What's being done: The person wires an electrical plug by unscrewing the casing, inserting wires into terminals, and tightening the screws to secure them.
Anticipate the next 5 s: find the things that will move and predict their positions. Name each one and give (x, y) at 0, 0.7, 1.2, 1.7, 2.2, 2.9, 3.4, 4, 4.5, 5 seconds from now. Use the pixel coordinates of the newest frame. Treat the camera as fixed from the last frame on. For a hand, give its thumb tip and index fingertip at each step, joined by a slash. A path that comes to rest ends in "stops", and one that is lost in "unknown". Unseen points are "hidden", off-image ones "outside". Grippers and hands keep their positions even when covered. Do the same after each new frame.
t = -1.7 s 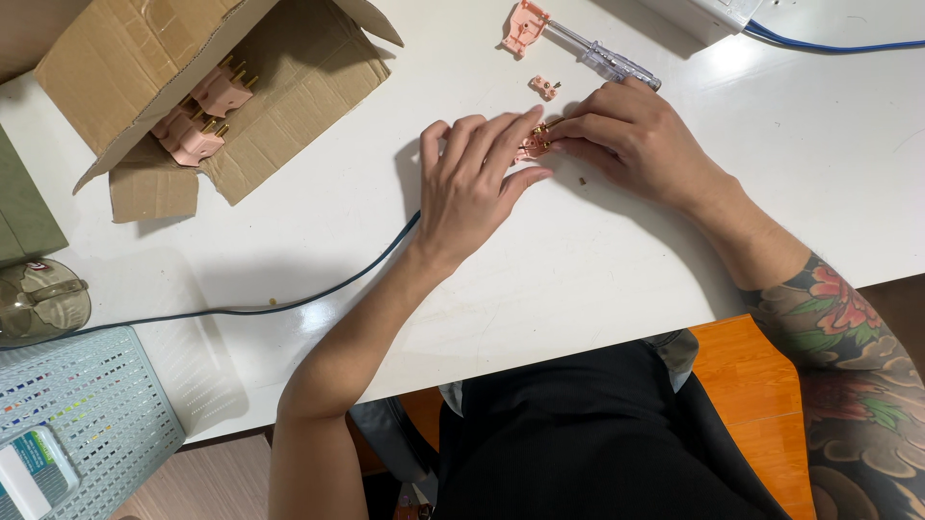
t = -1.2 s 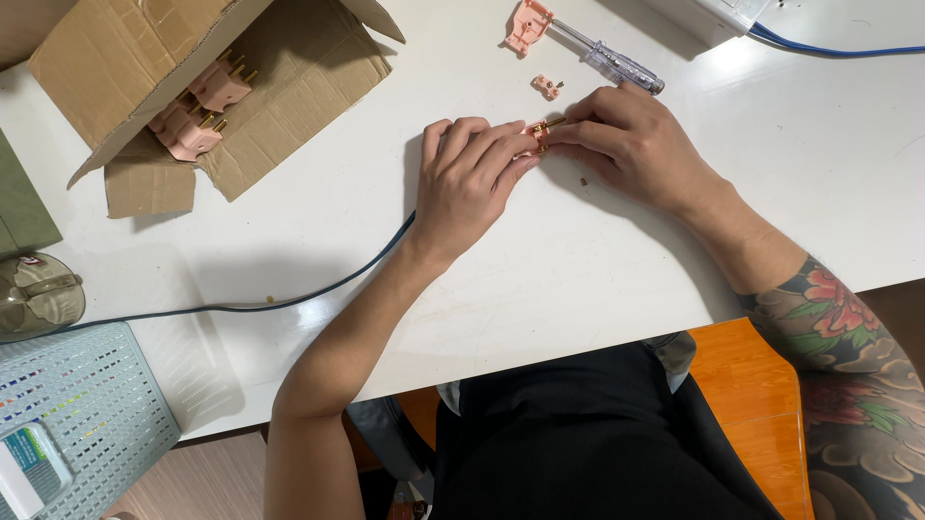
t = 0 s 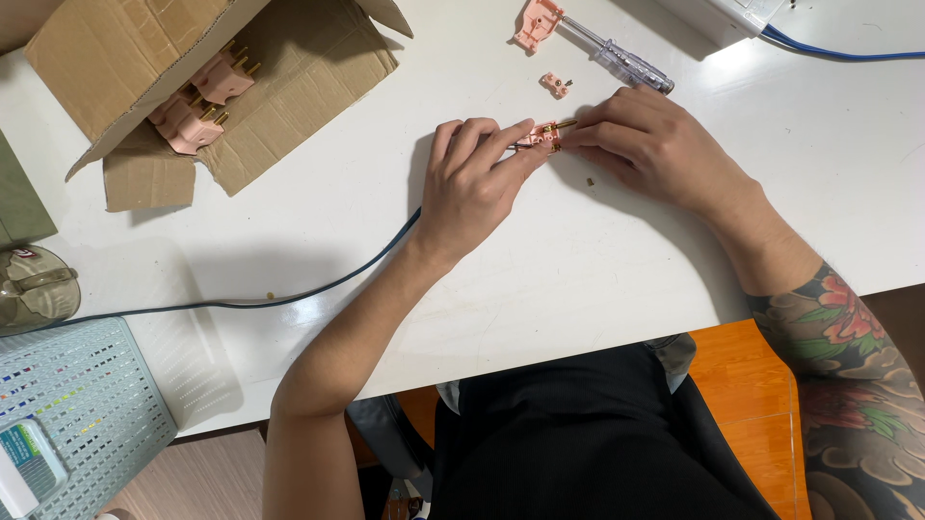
short brass terminal screw: (590, 182) (589, 185) (550, 143) hidden hidden (556, 148) (557, 146) (553, 146) hidden hidden
left hand: (540, 145)/(543, 150) (539, 143)/(537, 149) (536, 140)/(530, 157) (537, 146)/(529, 137) (536, 140)/(519, 140) (534, 141)/(521, 150) (522, 142)/(533, 150) (532, 148)/(531, 153) (534, 148)/(531, 154) (526, 138)/(525, 160)
right hand: (575, 147)/(564, 138) (593, 184)/(594, 175) (567, 137)/(555, 130) (560, 136)/(556, 130) (552, 150)/(559, 129) (558, 150)/(560, 131) (569, 143)/(569, 133) (561, 147)/(560, 132) (554, 144)/(556, 134) (637, 73)/(645, 52)

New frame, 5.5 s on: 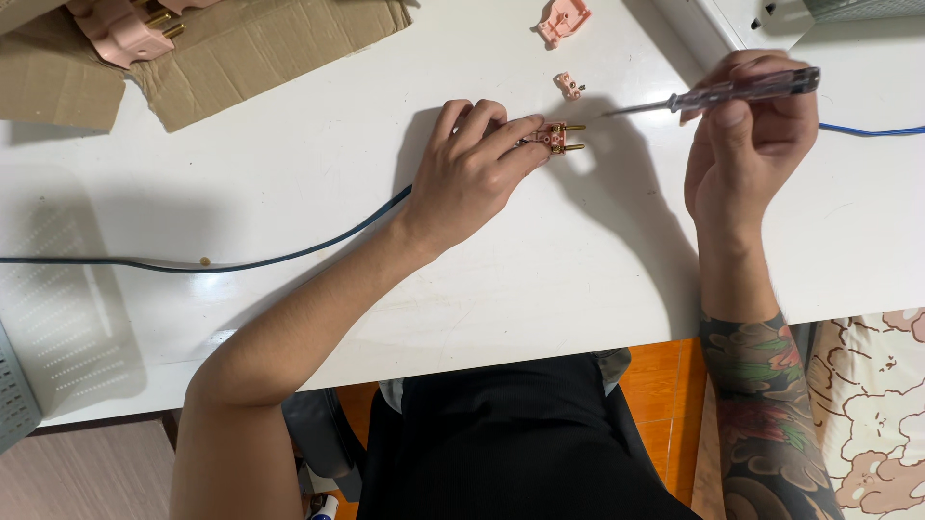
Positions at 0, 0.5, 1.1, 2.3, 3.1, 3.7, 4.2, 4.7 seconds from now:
clear-handled screwdriver: (715, 95) (648, 131) (660, 129) (628, 143) (614, 148) (614, 151) (604, 154) (606, 160)
left hand: (540, 135)/(532, 154) (529, 135)/(524, 156) (519, 130)/(524, 158) (521, 135)/(533, 156) (529, 139)/(532, 153) (522, 142)/(534, 154) (538, 146)/(535, 153) (524, 141)/(538, 155)
right hand: (730, 102)/(740, 80) (647, 136)/(693, 112) (650, 132)/(735, 83) (652, 157)/(693, 109) (652, 153)/(654, 133) (662, 180)/(649, 138) (643, 165)/(640, 149) (638, 198)/(636, 160)

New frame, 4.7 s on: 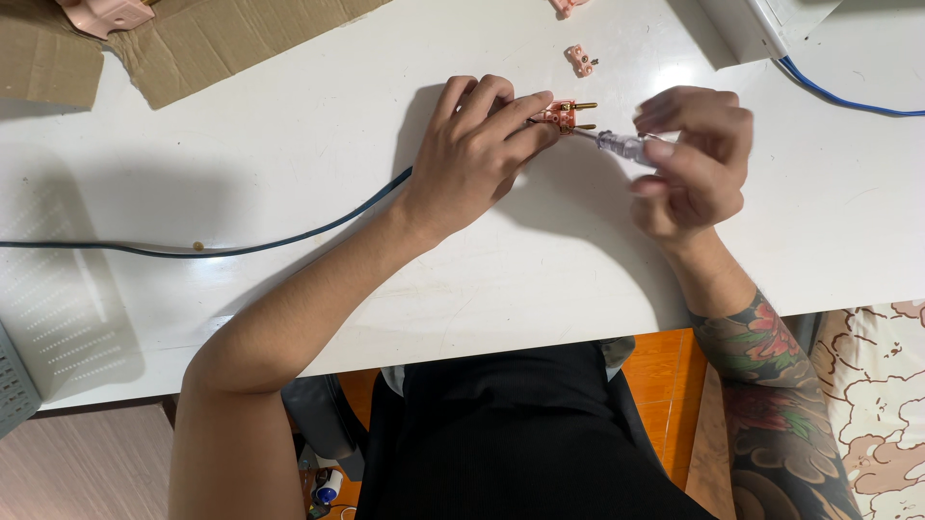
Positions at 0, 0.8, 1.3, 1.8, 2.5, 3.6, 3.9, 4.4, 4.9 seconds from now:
pink two-pin plug body on dark blue cord: (561, 116) (560, 115) (561, 115) (560, 114) (561, 113) (578, 107) (566, 117) (566, 107) (564, 105)
clear-handled screwdriver: (619, 143) (612, 137) (617, 136) (616, 138) (612, 143) outside (672, 33) (657, 11) (657, 11)
left hand: (530, 121)/(545, 136) (537, 124)/(541, 135) (507, 135)/(544, 135) (532, 120)/(542, 136) (552, 134)/(542, 134) (571, 131)/(573, 126) (557, 135)/(559, 133) (556, 125)/(563, 109) (553, 127)/(559, 84)
right hand: (652, 184)/(651, 143) (651, 153)/(656, 134) (642, 171)/(652, 128) (653, 147)/(651, 129) (623, 166)/(634, 127) (737, 23)/(747, 46) (686, 26)/(707, 6) (616, 81)/(603, 35) (590, 65)/(582, 38)

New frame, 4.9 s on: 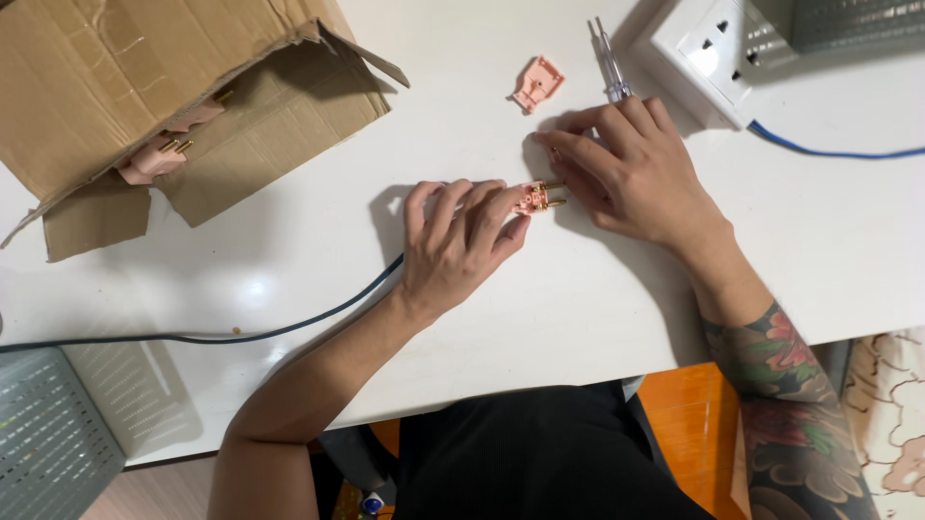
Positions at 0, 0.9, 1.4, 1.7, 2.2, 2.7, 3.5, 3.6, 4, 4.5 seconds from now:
clear-handled screwdriver: (616, 81) (616, 81) (616, 81) (616, 81) (616, 81) (616, 81) (619, 98) (629, 89) (649, 132) (673, 162)
small pink retaining clamp: (549, 149) (543, 187) (540, 192) (538, 190) stops
left hand: (526, 213)/(523, 186) (504, 203)/(519, 195) (505, 207)/(520, 193) (505, 208)/(518, 191) (545, 227)/(535, 176) (536, 207)/(533, 188) (532, 208)/(534, 186) (531, 207)/(537, 184) (544, 211)/(536, 191) (530, 203)/(517, 204)
right hand: (554, 157)/(544, 137) (546, 212)/(542, 184) (534, 210)/(539, 185) (536, 210)/(544, 183) (532, 211)/(534, 181) (578, 175)/(573, 146) (640, 121)/(654, 116) (655, 117)/(670, 111) (668, 133)/(684, 126) (693, 194)/(676, 136)

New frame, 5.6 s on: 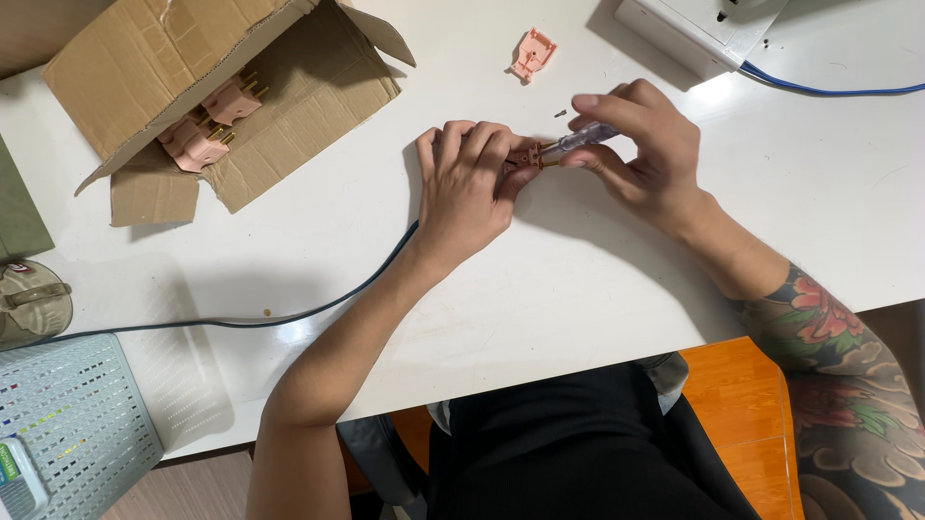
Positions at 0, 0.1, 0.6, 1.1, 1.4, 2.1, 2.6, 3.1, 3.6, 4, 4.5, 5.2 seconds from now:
clear-handled screwdriver: (575, 139) (574, 135) (563, 134) (557, 139) (543, 142) (521, 147) (525, 151) (569, 118) (615, 83) (654, 53) (618, 72) (592, 83)
left hand: (529, 162)/(516, 149) (534, 163)/(517, 148) (539, 167)/(528, 146) (539, 169)/(519, 123) (535, 175)/(518, 124) (512, 160)/(499, 147) (512, 156)/(499, 152) (537, 153)/(537, 151) (555, 171)/(519, 161) (532, 166)/(525, 151) (530, 169)/(521, 144) (528, 160)/(521, 141)
right hand: (569, 154)/(585, 103) (596, 136)/(575, 87) (571, 124)/(572, 109) (569, 116)/(579, 101) (605, 124)/(590, 96) (587, 135)/(584, 115) (577, 160)/(600, 138) (556, 161)/(548, 143) (574, 166)/(565, 126) (616, 67)/(663, 77) (605, 90)/(617, 67) (583, 113)/(582, 83)

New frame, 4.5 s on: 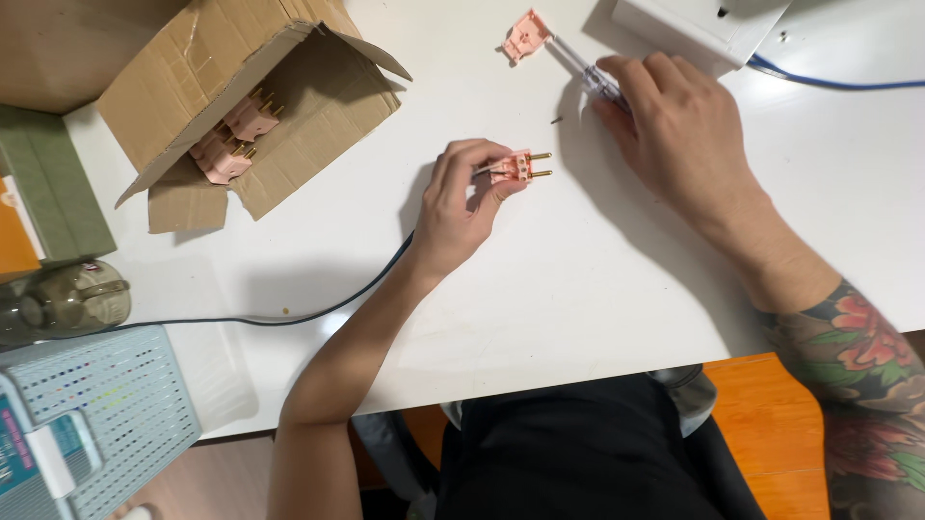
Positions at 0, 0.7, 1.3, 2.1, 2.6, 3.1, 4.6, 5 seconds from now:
clear-handled screwdriver: (597, 79) (552, 97) stops
pink plug cover: (526, 35) (526, 35) (526, 35) (503, 39) (531, 144) (526, 153) (509, 162) (514, 163)
left hand: (516, 179)/(504, 155) (514, 170)/(505, 151) (494, 175)/(484, 162) (483, 170)/(472, 185) (494, 175)/(486, 172) (494, 176)/(487, 169) (506, 184)/(491, 159) (520, 177)/(510, 155)
right hand: (599, 95)/(610, 72) (574, 120)/(570, 90) (514, 175)/(511, 143) (497, 43)/(492, 39) (530, 133)/(519, 133) (536, 174)/(515, 138) (520, 175)/(524, 164) (532, 71)/(540, 75)

